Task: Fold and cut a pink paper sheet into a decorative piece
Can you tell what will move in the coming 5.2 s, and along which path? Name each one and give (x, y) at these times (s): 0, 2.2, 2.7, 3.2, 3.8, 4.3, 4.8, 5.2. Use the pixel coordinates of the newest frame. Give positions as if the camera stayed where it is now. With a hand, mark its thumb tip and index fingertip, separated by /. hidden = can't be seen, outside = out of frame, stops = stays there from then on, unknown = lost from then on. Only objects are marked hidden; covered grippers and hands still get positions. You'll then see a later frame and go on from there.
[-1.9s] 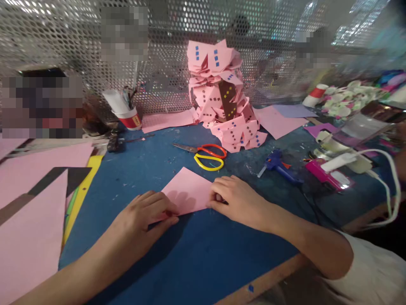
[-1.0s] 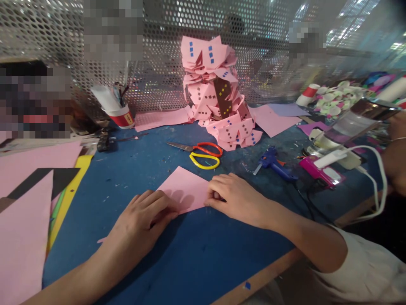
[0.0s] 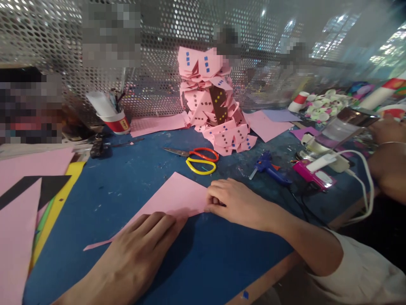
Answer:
right hand: (206, 208)/(213, 207) (224, 198)/(232, 203) (225, 197)/(233, 203) (224, 198)/(234, 202) (224, 198)/(235, 200) (229, 197)/(232, 199) (235, 196)/(231, 200) (227, 192)/(221, 198)

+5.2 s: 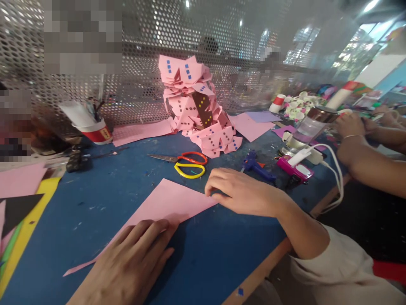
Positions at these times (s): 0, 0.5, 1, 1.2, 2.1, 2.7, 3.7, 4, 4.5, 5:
left hand: (170, 248)/(180, 224) (172, 246)/(180, 227) (172, 246)/(178, 227) (172, 246)/(179, 227) (171, 251)/(179, 225) (170, 250)/(180, 223) (169, 244)/(179, 225) (159, 236)/(173, 230) (162, 226)/(164, 232) (150, 232)/(162, 232)
right hand: (216, 193)/(211, 199) (185, 216)/(187, 213) (197, 214)/(188, 213) (200, 213)/(191, 212) (212, 206)/(203, 209) (222, 201)/(208, 207) (184, 219)/(178, 223) (181, 223)/(177, 223) (179, 225)/(176, 228) (181, 225)/(175, 227)

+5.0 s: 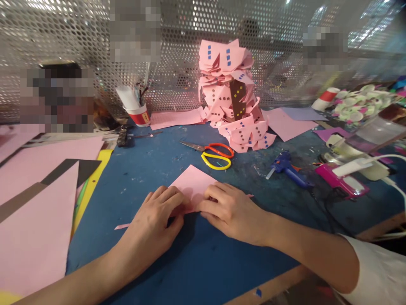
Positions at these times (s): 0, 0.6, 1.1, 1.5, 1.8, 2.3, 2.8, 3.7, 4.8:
pink triangular paper sheet: (193, 191) (190, 193) (188, 194) (188, 194) (187, 194) (186, 194) (186, 195) (185, 195) (189, 194)
left hand: (177, 210)/(186, 213) (173, 212)/(177, 216) (165, 212)/(168, 217) (159, 214)/(164, 219) (156, 215)/(160, 220) (144, 218)/(150, 220) (142, 218)/(147, 221) (126, 221)/(132, 222) (162, 221)/(170, 215)

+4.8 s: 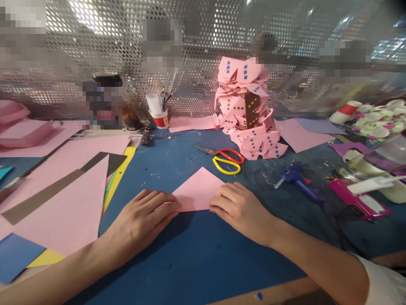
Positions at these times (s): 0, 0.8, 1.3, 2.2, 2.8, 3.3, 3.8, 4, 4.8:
left hand: (175, 213)/(182, 210) (185, 207)/(189, 207) (185, 205)/(187, 207) (185, 204)/(177, 205) (181, 204)/(173, 204) (176, 202)/(169, 204) (171, 203)/(165, 206) (167, 202)/(162, 205) (169, 203)/(161, 205)
right hand: (214, 207)/(214, 209) (214, 207)/(216, 210) (214, 205)/(219, 208) (220, 204)/(227, 206) (226, 204)/(235, 206) (228, 204)/(238, 206) (231, 203)/(241, 206) (232, 203)/(242, 206) (237, 202)/(247, 206)

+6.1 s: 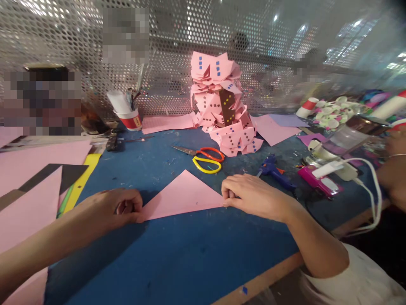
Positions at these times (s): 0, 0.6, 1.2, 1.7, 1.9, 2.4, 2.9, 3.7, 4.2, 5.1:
left hand: (143, 212)/(135, 215) (161, 224)/(171, 217) (179, 213)/(178, 213) (180, 210)/(175, 216) (180, 210)/(176, 215) (180, 208)/(174, 212) (176, 213)/(188, 214) (179, 218)/(189, 217) (178, 215)/(191, 213) (177, 218)/(192, 211)
right hand: (226, 202)/(231, 200) (226, 200)/(230, 201) (225, 200)/(230, 201) (214, 200)/(218, 201) (203, 207)/(209, 208) (204, 204)/(208, 206) (203, 207)/(197, 209) (196, 208)/(197, 209) (202, 207)/(201, 208) (218, 204)/(217, 205)

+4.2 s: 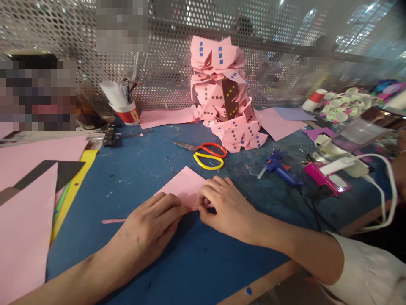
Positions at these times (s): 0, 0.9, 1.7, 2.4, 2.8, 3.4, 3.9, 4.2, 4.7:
left hand: (178, 214)/(192, 211) (178, 216)/(193, 210) (178, 217)/(194, 209) (178, 214)/(191, 211) (185, 209)/(187, 213) (185, 207)/(184, 211) (181, 208)/(184, 210) (179, 208)/(183, 210) (175, 207)/(177, 210)
right hand: (203, 205)/(203, 207) (220, 202)/(219, 203) (235, 198)/(235, 200) (217, 194)/(216, 197) (206, 206)/(206, 206) stops

